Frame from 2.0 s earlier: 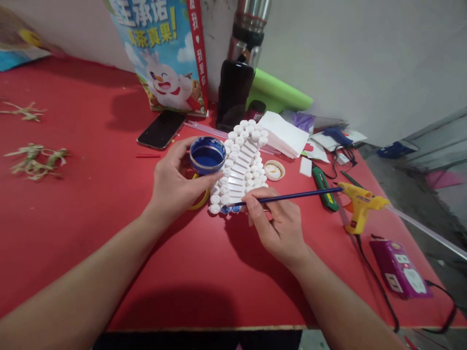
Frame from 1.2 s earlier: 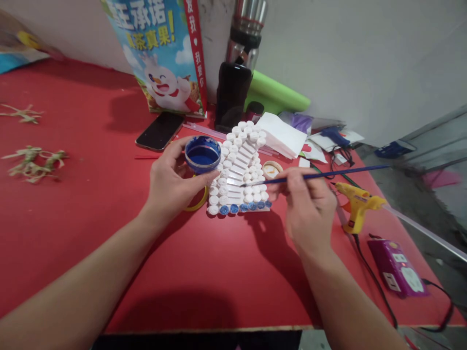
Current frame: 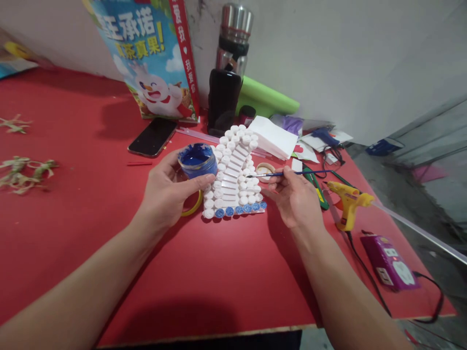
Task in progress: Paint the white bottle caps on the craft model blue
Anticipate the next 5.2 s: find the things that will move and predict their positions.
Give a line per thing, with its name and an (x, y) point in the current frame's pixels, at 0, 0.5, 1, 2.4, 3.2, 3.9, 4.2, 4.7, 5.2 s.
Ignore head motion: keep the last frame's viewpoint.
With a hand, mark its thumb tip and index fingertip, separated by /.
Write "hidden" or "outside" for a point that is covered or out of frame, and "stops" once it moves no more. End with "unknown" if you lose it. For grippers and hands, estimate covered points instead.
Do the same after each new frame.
small jar of blue paint: (198, 162) (181, 152) (164, 144) (180, 154) (212, 193) (224, 263) (220, 266) stops
blue paintbrush: (290, 173) (279, 175) (275, 175) (282, 175) (331, 173) (297, 195) (274, 214) (271, 211) (312, 203)
white bottle cap craft model: (233, 174) (221, 174) (215, 172) (223, 179) (222, 180) (222, 180) (222, 180) (232, 180) (239, 183)
left hand: (218, 176)/(200, 156) (206, 166)/(189, 147) (191, 157)/(171, 139) (204, 165)/(181, 145) (230, 220)/(213, 171) (223, 283)/(223, 234) (184, 254)/(183, 219) (188, 169)/(197, 186) (199, 212)/(194, 193)
right hand: (281, 160)/(277, 176) (273, 165)/(266, 176) (270, 165)/(264, 177) (274, 164)/(268, 175) (310, 156)/(297, 159) (264, 190)/(269, 179) (246, 226)/(252, 198) (247, 218)/(252, 196) (277, 196)/(285, 178)

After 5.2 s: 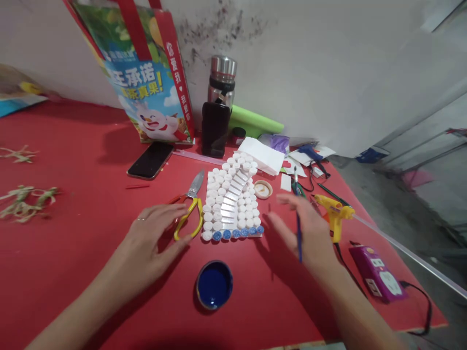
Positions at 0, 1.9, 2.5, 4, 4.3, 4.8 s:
blue paintbrush: (298, 219) (216, 147) (225, 162) (297, 199) stops
stack of white paper tissues: (260, 156) (139, 183) (181, 192) (189, 184) stops
right hand: (267, 213)/(273, 196) (195, 155)/(184, 150) (210, 167)/(200, 161) (281, 189)/(273, 184) stops

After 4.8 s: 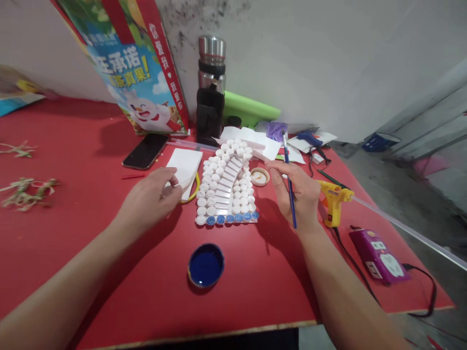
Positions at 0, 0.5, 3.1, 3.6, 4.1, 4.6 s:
small jar of blue paint: (205, 266) (205, 266) (205, 266) (207, 267) (219, 226) (223, 240)
blue paintbrush: (289, 181) (287, 181) (337, 204) (315, 177) (309, 179) (302, 194)
left hand: (180, 187)/(174, 190) (175, 170)/(174, 172) unknown
right hand: (273, 172)/(265, 169) (272, 172)/(263, 169) (314, 164)/(298, 159) (329, 150)/(275, 167) (296, 169)/(292, 180) (259, 203)/(258, 223)

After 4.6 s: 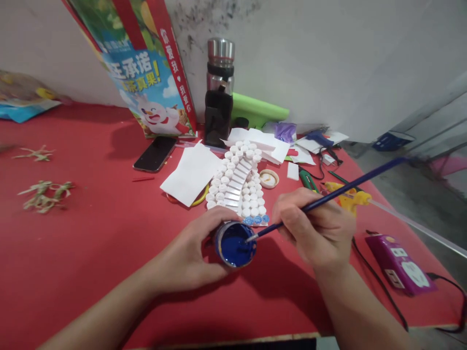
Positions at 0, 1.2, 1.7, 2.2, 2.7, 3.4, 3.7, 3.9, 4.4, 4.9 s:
small jar of blue paint: (236, 244) (237, 243) (235, 239) (229, 231) (205, 206) (183, 184) (181, 184) (177, 183) (180, 184) (182, 185)
blue paintbrush: (325, 198) (293, 197) (308, 189) (309, 187) (307, 178) (263, 205) (272, 203) (272, 203) (263, 209) (260, 213)
left hand: (236, 263)/(244, 225) (238, 263)/(245, 225) (237, 257)/(244, 223) (233, 248)/(236, 214) (221, 223)/(208, 186) (209, 201)/(192, 172) (208, 201)/(192, 173) (206, 198)/(190, 172) (207, 200)/(192, 173) (209, 201)/(193, 173)
right hand: (277, 207)/(275, 228) (254, 204)/(260, 226) (290, 176)/(286, 205) (293, 174)/(285, 199) (299, 161)/(285, 182) (234, 207)/(236, 221) (242, 204)/(241, 218) (245, 203)/(243, 214) (235, 212)/(235, 227) (230, 215)/(229, 227)

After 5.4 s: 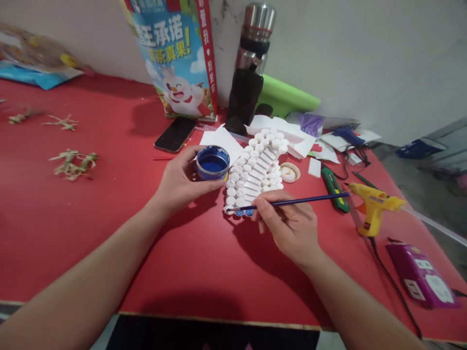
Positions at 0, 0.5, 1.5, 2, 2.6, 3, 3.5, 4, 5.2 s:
small jar of blue paint: (212, 163) (212, 164) (212, 164) (212, 164) (213, 165) (212, 164) (213, 165) (214, 166) (236, 201)
blue paintbrush: (288, 202) (285, 201) (292, 197) (288, 199) (291, 201) (289, 198) (286, 200) (293, 198) (325, 192)
left hand: (230, 185)/(215, 156) (231, 186)/(215, 157) (230, 186)/(214, 156) (230, 186)/(214, 155) (230, 186)/(215, 155) (230, 186)/(215, 155) (231, 186)/(216, 156) (232, 187)/(218, 157) (237, 217)/(247, 189)
right hand: (255, 201)/(252, 214) (256, 198)/(252, 211) (262, 194)/(261, 209) (258, 198)/(258, 214) (256, 200)/(254, 215) (259, 198)/(257, 213) (256, 200)/(254, 213) (261, 195)/(258, 211) (282, 187)/(280, 202)

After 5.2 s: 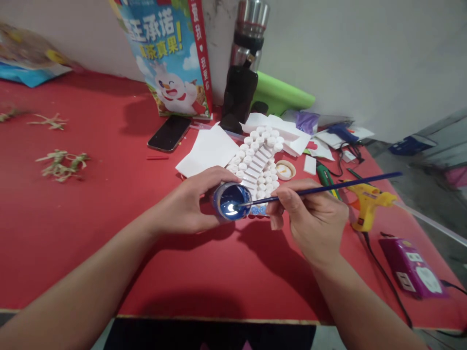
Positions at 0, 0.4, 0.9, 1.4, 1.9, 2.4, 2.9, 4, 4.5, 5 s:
small jar of blue paint: (232, 200) (233, 200) (229, 197) (214, 170) stops
blue paintbrush: (319, 190) (320, 189) (344, 186) (324, 185) (285, 194) (280, 197) (281, 198) (285, 194) (286, 195) (283, 197)
left hand: (233, 216)/(243, 188) (235, 216)/(242, 187) (233, 213)/(239, 184) (228, 192)/(217, 160) (228, 187)/(213, 156) (228, 187)/(214, 157) (230, 188)/(215, 157) stops
right hand: (277, 185)/(275, 200) (280, 183)/(277, 198) (299, 177)/(292, 193) (294, 174)/(285, 188) (248, 198)/(249, 207) (243, 201)/(243, 210) (244, 201)/(244, 209) (248, 196)/(250, 208) (248, 198)/(249, 210) (245, 202)/(246, 211)

